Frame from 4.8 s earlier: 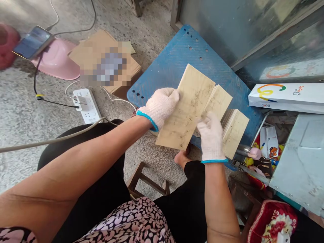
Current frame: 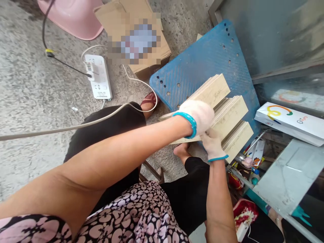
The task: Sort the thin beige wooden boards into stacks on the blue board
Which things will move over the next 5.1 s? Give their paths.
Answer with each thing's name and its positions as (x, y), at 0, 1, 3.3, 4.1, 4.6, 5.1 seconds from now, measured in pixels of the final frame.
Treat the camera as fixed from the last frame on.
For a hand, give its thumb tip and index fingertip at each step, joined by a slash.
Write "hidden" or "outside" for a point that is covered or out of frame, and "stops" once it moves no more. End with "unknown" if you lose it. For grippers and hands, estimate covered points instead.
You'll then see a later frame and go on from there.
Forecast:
thin beige wooden board: (181, 130) (214, 113) (208, 96) stops
left hand: (204, 124)/(204, 123) (210, 96)/(203, 106) (213, 107)/(201, 89) (209, 108)/(197, 85) (207, 108)/(197, 83) (196, 103)/(180, 87)

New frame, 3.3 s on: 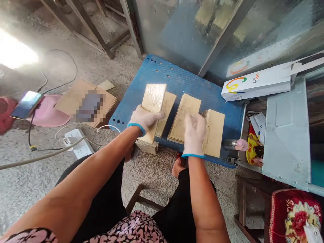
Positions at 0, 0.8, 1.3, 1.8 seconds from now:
thin beige wooden board: (152, 111) (160, 110) stops
left hand: (162, 117)/(147, 110) (170, 118)/(150, 107) (169, 119)/(149, 105) (149, 122)/(130, 118)
right hand: (187, 115)/(190, 115) (203, 115)/(204, 116) (203, 114)/(203, 115) unknown

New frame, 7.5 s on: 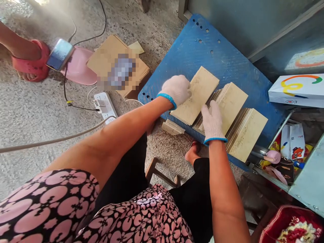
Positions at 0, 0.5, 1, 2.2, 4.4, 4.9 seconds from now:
thin beige wooden board: hidden hidden (171, 129) (176, 141) (198, 94) (197, 94)
left hand: (190, 95)/(184, 93) (164, 117)/(165, 111) (164, 127)/(165, 123) (169, 142)/(167, 141) (198, 99)/(188, 92) (198, 99)/(190, 90)
right hand: (203, 104)/(209, 101) (217, 109)/(220, 104) (224, 111)/(225, 104) (206, 118)/(205, 115) unknown

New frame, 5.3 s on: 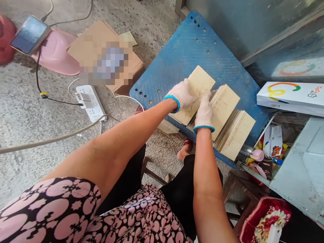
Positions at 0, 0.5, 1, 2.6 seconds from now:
left hand: (196, 100)/(188, 82) (185, 92)/(180, 80) (190, 113)/(187, 105) (187, 97)/(186, 92)

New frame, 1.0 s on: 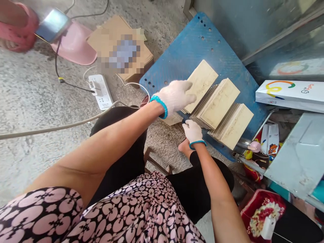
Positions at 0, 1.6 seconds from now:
left hand: (195, 98)/(192, 92) (193, 82)/(192, 80)
right hand: (183, 124)/(184, 124) (174, 126)/(174, 127)

